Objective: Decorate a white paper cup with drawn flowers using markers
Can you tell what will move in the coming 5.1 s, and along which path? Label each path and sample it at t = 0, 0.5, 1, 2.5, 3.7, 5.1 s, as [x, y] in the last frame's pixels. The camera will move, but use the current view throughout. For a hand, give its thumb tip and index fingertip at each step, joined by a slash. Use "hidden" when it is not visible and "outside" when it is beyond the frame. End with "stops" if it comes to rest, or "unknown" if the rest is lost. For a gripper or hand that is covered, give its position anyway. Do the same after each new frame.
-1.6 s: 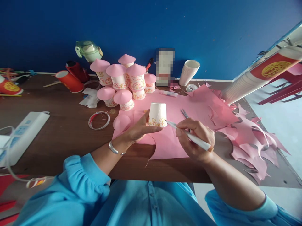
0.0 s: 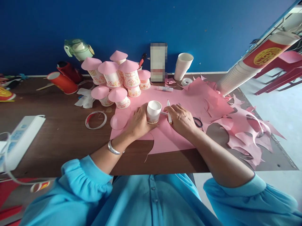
white paper cup with drawn flowers: [154, 112] [154, 109] [161, 113] [147, 104] [150, 110] [150, 110]
white marker with orange end: [169, 112] [178, 107] [179, 106] [170, 110] [195, 102] [230, 110]
white marker with red end: [164, 114] [164, 114] [164, 114] [164, 114] [178, 98] [234, 94]
red marker cap: hidden hidden hidden hidden [161, 93] [150, 110]
left hand: [158, 125]/[151, 106] [162, 125]/[150, 102] [157, 124]/[163, 113] [155, 116]/[151, 104] [158, 116]/[143, 93] [153, 115]/[154, 116]
right hand: [170, 115]/[165, 112] [168, 110]/[169, 103] [171, 111]/[171, 102] [167, 116]/[165, 110] [183, 102]/[188, 101] [205, 101]/[199, 102]

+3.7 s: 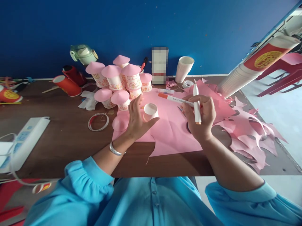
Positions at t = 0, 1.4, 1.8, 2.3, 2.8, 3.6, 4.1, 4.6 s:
white marker with orange end: [196, 104] [231, 113] [186, 115] [187, 116] [184, 127] [171, 134] stops
white marker with red end: [179, 100] [234, 97] [181, 110] [183, 111] [179, 127] [166, 134] stops
red marker cap: [163, 95] [151, 113] [162, 131] [161, 126] stops
left hand: [159, 119]/[145, 96] [155, 118]/[155, 118] [164, 131]/[153, 131] [153, 114]/[146, 98] [146, 107]/[152, 106] [149, 109]/[153, 107] stops
right hand: [184, 105]/[189, 104] [206, 104]/[200, 105] [175, 110]/[172, 110] [176, 111]/[174, 109] [170, 125]/[168, 123] [162, 134]/[157, 132] stops

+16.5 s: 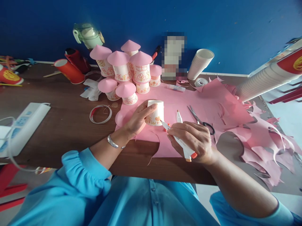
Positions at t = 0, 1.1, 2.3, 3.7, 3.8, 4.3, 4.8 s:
white paper cup with drawn flowers: [155, 113] [155, 113] [150, 108] [159, 108] stops
white marker with orange end: [183, 137] [181, 136] [193, 130] [196, 101] [193, 100] [186, 102] [183, 102]
white marker with red end: [178, 138] [176, 137] [185, 132] [183, 108] [180, 108] [175, 109] [174, 110]
left hand: [156, 104]/[160, 103] [157, 104]/[160, 104] [145, 94]/[159, 99] [152, 105]/[148, 95] [149, 102]/[144, 95] [149, 102]/[142, 98] [154, 114]/[139, 126]
right hand: [171, 135]/[168, 134] [170, 133]/[167, 133] [177, 127]/[175, 126] [178, 115]/[178, 101] [179, 115]/[176, 101] [180, 115]/[173, 106] [180, 113]/[172, 108]

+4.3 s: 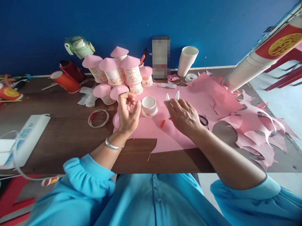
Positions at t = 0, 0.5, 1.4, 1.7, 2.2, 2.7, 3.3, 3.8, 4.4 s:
white marker with orange end: [177, 97] [175, 98] [179, 99] [178, 100] [182, 101] [187, 105] [191, 103] [188, 104] [183, 108]
red marker cap: [162, 124] [162, 124] [165, 122] [163, 123] [157, 116] [147, 104] [148, 103] [147, 103] [151, 107]
left hand: [141, 101]/[135, 99] [145, 111]/[134, 124] [167, 125]/[161, 121] [163, 123]/[160, 124] [162, 119]/[160, 118] [145, 102]/[146, 105] [148, 106]/[146, 103] [147, 105]/[150, 100] [145, 108]/[152, 101]
right hand: [173, 110]/[166, 103] [173, 109]/[165, 105] [166, 112]/[172, 112] [167, 112]/[169, 112] [174, 111]/[174, 114] [177, 108]/[173, 106] [180, 106]/[177, 103] [179, 106]/[174, 103] [175, 108]/[170, 108]

